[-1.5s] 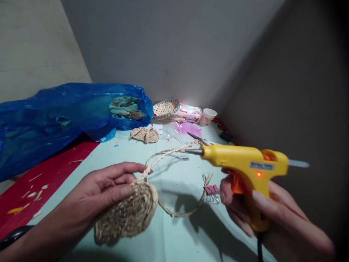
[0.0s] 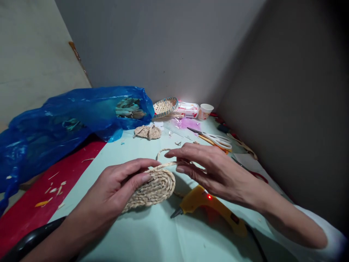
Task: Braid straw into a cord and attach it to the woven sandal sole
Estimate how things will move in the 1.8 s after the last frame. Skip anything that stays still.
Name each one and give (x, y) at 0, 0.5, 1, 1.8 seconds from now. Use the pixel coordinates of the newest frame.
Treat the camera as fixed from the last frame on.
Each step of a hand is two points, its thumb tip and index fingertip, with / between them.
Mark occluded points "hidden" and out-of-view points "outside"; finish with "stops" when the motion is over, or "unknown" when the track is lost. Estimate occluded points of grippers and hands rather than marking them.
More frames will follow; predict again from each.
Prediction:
woven straw sandal sole: (150, 189) (148, 183) (151, 178) (155, 197)
braided straw cord: (162, 153) (172, 149) (174, 150) (175, 150)
left hand: (152, 172)/(162, 167) (150, 167)/(156, 160) (151, 165)/(155, 155) (154, 171)/(156, 165)
right hand: (179, 171)/(167, 159) (182, 177)/(167, 161) (172, 178)/(167, 158) (173, 182)/(160, 163)

